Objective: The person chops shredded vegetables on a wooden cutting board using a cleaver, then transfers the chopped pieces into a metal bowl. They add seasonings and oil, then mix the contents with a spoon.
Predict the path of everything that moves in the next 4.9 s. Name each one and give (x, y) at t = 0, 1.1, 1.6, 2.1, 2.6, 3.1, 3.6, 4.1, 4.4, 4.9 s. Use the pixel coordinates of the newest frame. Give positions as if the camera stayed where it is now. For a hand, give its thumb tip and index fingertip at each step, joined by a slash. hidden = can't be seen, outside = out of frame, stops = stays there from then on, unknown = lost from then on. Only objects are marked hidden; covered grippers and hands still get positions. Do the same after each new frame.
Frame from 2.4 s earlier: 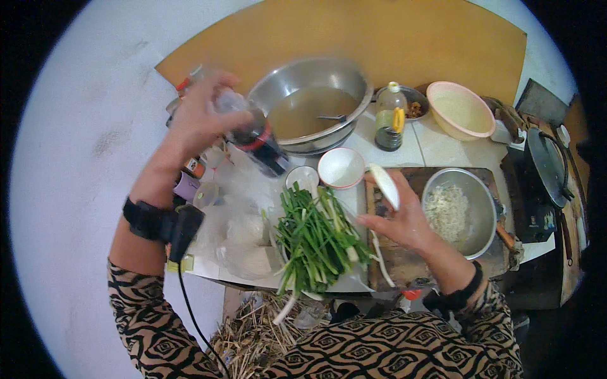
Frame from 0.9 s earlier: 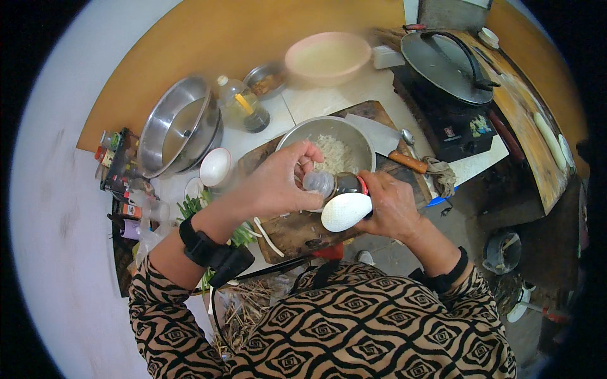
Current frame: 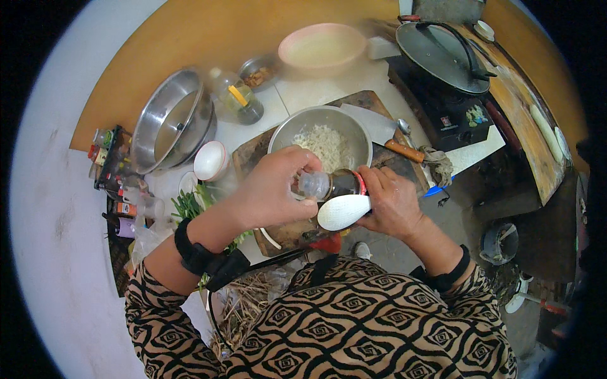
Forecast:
dark soy sauce bottle: (347, 185) (336, 221) (345, 234) (319, 240) (323, 216) (329, 216) (333, 212) (332, 209) (331, 201) (358, 143)
white plastic spoon: (343, 211) (350, 214) (367, 204) (338, 238) (327, 243) (328, 244) (330, 241) (330, 236) (328, 225) (360, 160)
left hand: (309, 203)/(313, 174) (286, 205)/(307, 174) (297, 219)/(313, 185) (297, 242)/(297, 213) (292, 241)/(290, 209) (296, 240)/(293, 204) (304, 234)/(293, 205) (309, 215)/(294, 201) (317, 206)/(302, 174) (220, 189)/(222, 180)
right hand: (357, 214)/(362, 171) (344, 248)/(337, 207) (356, 258)/(335, 211) (340, 263)/(327, 228) (340, 239)/(338, 195) (346, 237)/(343, 193) (345, 235)/(346, 194) (347, 232)/(346, 191) (346, 231)/(346, 188) (378, 175)/(374, 143)

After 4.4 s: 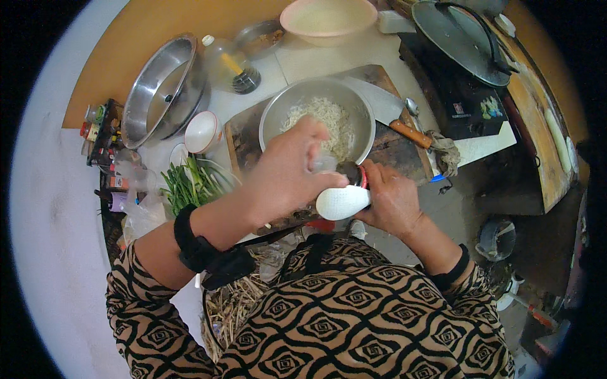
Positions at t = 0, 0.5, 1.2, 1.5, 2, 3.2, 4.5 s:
dark soy sauce bottle: (351, 176) (370, 120) (377, 110) (386, 132) (267, 170) (268, 201) (267, 200)
white plastic spoon: (342, 202) (377, 138) (381, 121) (382, 105) (280, 135) (350, 107) (338, 153)
left hand: (342, 180)/(326, 145) (230, 157)/(232, 147) (198, 217)/(198, 207) (217, 214)/(213, 198) (320, 204)/(295, 163) (296, 204)/(274, 190) (298, 219)/(282, 221)
right hand: (360, 209)/(365, 165) (395, 155)/(394, 122) (400, 141)/(400, 109) (379, 135)/(385, 104) (274, 188)/(276, 138) (375, 113)/(371, 111) (369, 148)/(364, 145)

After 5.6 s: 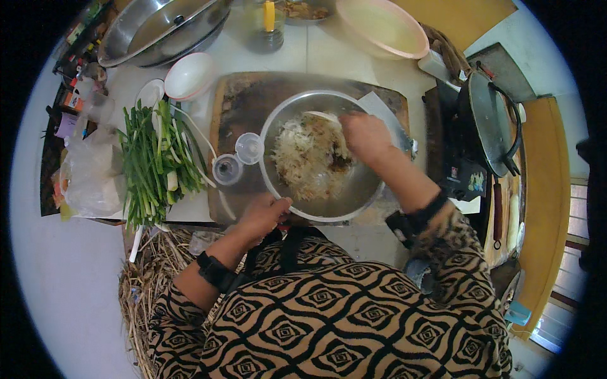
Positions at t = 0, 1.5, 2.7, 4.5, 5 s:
dark soy sauce bottle: (229, 173) (229, 173) (229, 173) (251, 229) (251, 232)
white plastic spoon: (324, 117) (308, 148) (342, 124) (361, 149) (358, 151)
left hand: (289, 201)/(289, 205) (291, 201)/(290, 207) (294, 200)/(292, 206) (259, 246)/(259, 206) (262, 246)/(259, 212)
right hand: (346, 143)/(345, 139) (338, 161)/(335, 156) (365, 139)/(361, 135) (385, 169)/(384, 162) (381, 170)/(380, 163)

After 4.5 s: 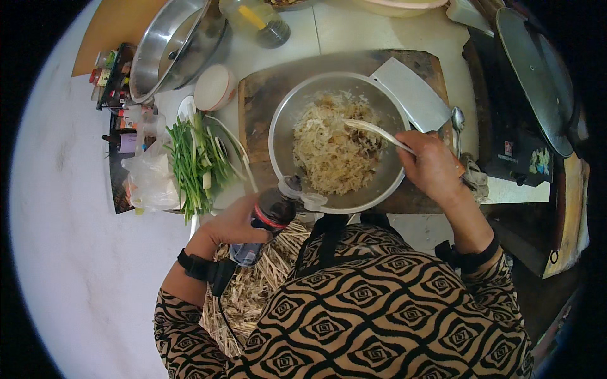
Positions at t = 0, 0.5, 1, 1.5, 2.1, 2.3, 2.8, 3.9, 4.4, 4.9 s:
dark soy sauce bottle: (266, 220) (264, 223) (267, 221) (269, 221) (209, 205) (147, 197) (109, 167) (105, 146) (133, 116) (120, 135)
white plastic spoon: (372, 130) (368, 132) (369, 133) (368, 132) (356, 162) (356, 162) hidden hidden hidden hidden
left hand: (268, 236)/(275, 198) (268, 236)/(276, 203) (269, 236)/(276, 203) (273, 236)/(279, 200) (216, 226)/(187, 189) (141, 207)/(121, 188) (105, 172)/(96, 165) (121, 203)/(116, 199) (174, 241)/(175, 238) (151, 233)/(154, 235)
right hand: (405, 150)/(403, 142) (400, 153)/(397, 143) (401, 154)/(398, 144) (401, 153)/(398, 144) (389, 170)/(384, 161) (387, 167)/(384, 160) (207, 151)/(199, 111) (85, 151)/(82, 139) (117, 118)/(114, 108) (116, 142)/(111, 132)

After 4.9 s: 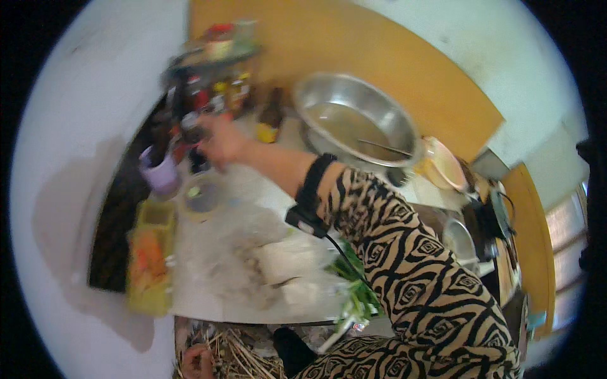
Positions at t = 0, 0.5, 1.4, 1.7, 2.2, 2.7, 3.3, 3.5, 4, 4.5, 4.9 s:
oil bottle with yellow handle: (412, 165) (412, 165) (405, 160) (427, 167) (474, 239) (464, 279) (470, 279) (472, 278) (477, 271) (482, 269) (488, 267)
left hand: (208, 351)/(207, 353) (409, 284)/(401, 283) (409, 160)/(403, 160) (425, 161)/(419, 165) (473, 230)/(464, 238) (461, 272)/(452, 281) (466, 271)/(455, 280) (466, 271)/(457, 280) (471, 266)/(462, 274) (476, 266)/(469, 272) (483, 266)/(477, 272)
right hand: (206, 152)/(204, 128) (468, 247)/(465, 238) (500, 303)/(499, 300) (495, 292)/(494, 289) (489, 270)/(487, 266) (486, 264)/(483, 261) (484, 267)/(481, 263) (484, 267)/(481, 263) stops

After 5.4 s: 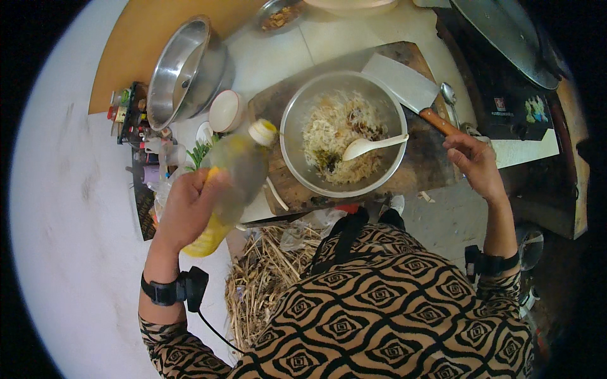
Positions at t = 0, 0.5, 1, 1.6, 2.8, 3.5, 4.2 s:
white plastic spoon: (367, 146) (365, 147) (358, 161) (349, 96) (355, 145) (356, 130) (363, 121)
oil bottle with yellow handle: (228, 185) (218, 85) (242, 49) (234, 54) stops
left hand: (224, 175)/(221, 191) (192, 80)/(205, 88) (245, 48)/(251, 47) (298, 121)/(301, 119) (294, 128)/(296, 120) stops
right hand: (451, 152)/(448, 144) (405, 149)/(399, 132) (378, 172)/(378, 163) (363, 112)/(362, 103) (378, 150)/(377, 147) (377, 140)/(378, 138) (385, 130)/(385, 128)

